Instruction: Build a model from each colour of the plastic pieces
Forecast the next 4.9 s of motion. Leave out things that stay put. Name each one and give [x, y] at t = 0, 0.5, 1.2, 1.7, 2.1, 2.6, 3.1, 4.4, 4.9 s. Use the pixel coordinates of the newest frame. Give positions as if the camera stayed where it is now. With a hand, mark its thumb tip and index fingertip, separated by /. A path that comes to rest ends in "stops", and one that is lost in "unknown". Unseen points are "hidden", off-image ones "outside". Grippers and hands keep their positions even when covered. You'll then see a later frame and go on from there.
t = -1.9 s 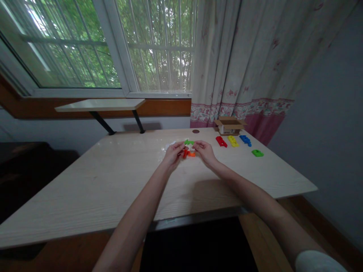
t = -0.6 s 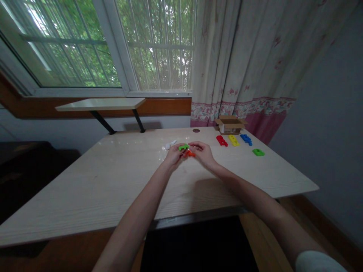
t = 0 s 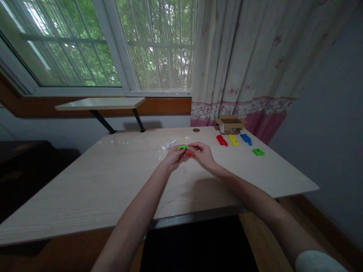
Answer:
green plastic piece: [183, 147] [184, 147] [187, 150] [187, 149] [186, 143] [188, 143] [190, 143] [192, 145] [236, 151]
left hand: [189, 149]/[188, 151] [189, 149]/[188, 151] [188, 146]/[188, 147] [186, 145]/[185, 146] [183, 142]/[181, 141] [185, 143]/[184, 142] [187, 145]/[186, 143] [189, 147]/[186, 149] [183, 144]/[182, 147]
right hand: [189, 148]/[187, 146] [188, 150]/[188, 146] [191, 148]/[188, 144] [191, 146]/[190, 145] [188, 148]/[191, 144] [190, 147]/[191, 144] [193, 145]/[193, 140] [192, 147]/[191, 145] [238, 150]/[238, 150]

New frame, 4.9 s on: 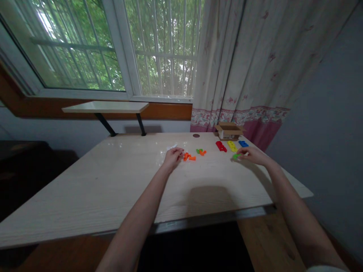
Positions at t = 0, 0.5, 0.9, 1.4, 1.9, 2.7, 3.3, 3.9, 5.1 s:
green plastic piece: [236, 156] [262, 165] [259, 163] stops
green plastic piece: [199, 150] [199, 150] [199, 150] [199, 150] [199, 150] [198, 149] [196, 151] [200, 145] [189, 148]
right hand: [237, 156]/[237, 156] [264, 166]/[262, 164] [263, 163]/[263, 163] [262, 163]/[262, 163] [239, 149]/[237, 150] [199, 154]/[195, 149] [198, 155]/[197, 152] [201, 150]/[199, 147] [191, 152]/[191, 147]

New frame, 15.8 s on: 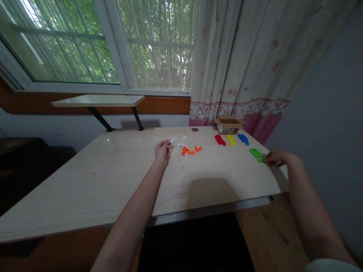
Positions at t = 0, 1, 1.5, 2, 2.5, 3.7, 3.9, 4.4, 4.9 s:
orange plastic piece: [184, 151] [184, 151] [184, 151] [184, 151] [184, 151] [183, 148] [185, 144] [187, 145] [188, 143]
left hand: [171, 141]/[169, 142] [170, 142]/[169, 142] [170, 145]/[172, 143] [173, 146]/[174, 146] [171, 147]/[173, 147] [184, 151]/[184, 148] [184, 145]/[185, 145] [186, 143]/[186, 146] [188, 146]/[186, 146]

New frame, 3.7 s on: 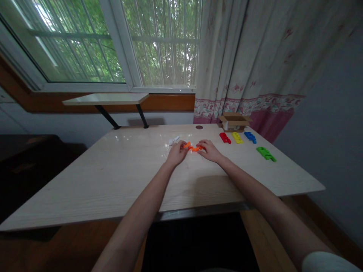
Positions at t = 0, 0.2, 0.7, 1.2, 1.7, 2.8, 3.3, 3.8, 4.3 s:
orange plastic piece: [187, 146] [189, 142] [192, 143] [192, 141] stops
left hand: [188, 148]/[189, 145] [188, 143]/[189, 143] [190, 141]/[190, 144] [192, 143]/[190, 144] [192, 143]/[191, 142] [195, 144]/[194, 142] [192, 140]/[190, 142] [192, 142]/[190, 140] [192, 143]/[191, 140]
right hand: [198, 151]/[196, 146] [197, 147]/[195, 141] [196, 144]/[195, 142] [196, 143]/[196, 143] [195, 144]/[196, 142] [200, 140]/[197, 141] [197, 141]/[198, 141] stops

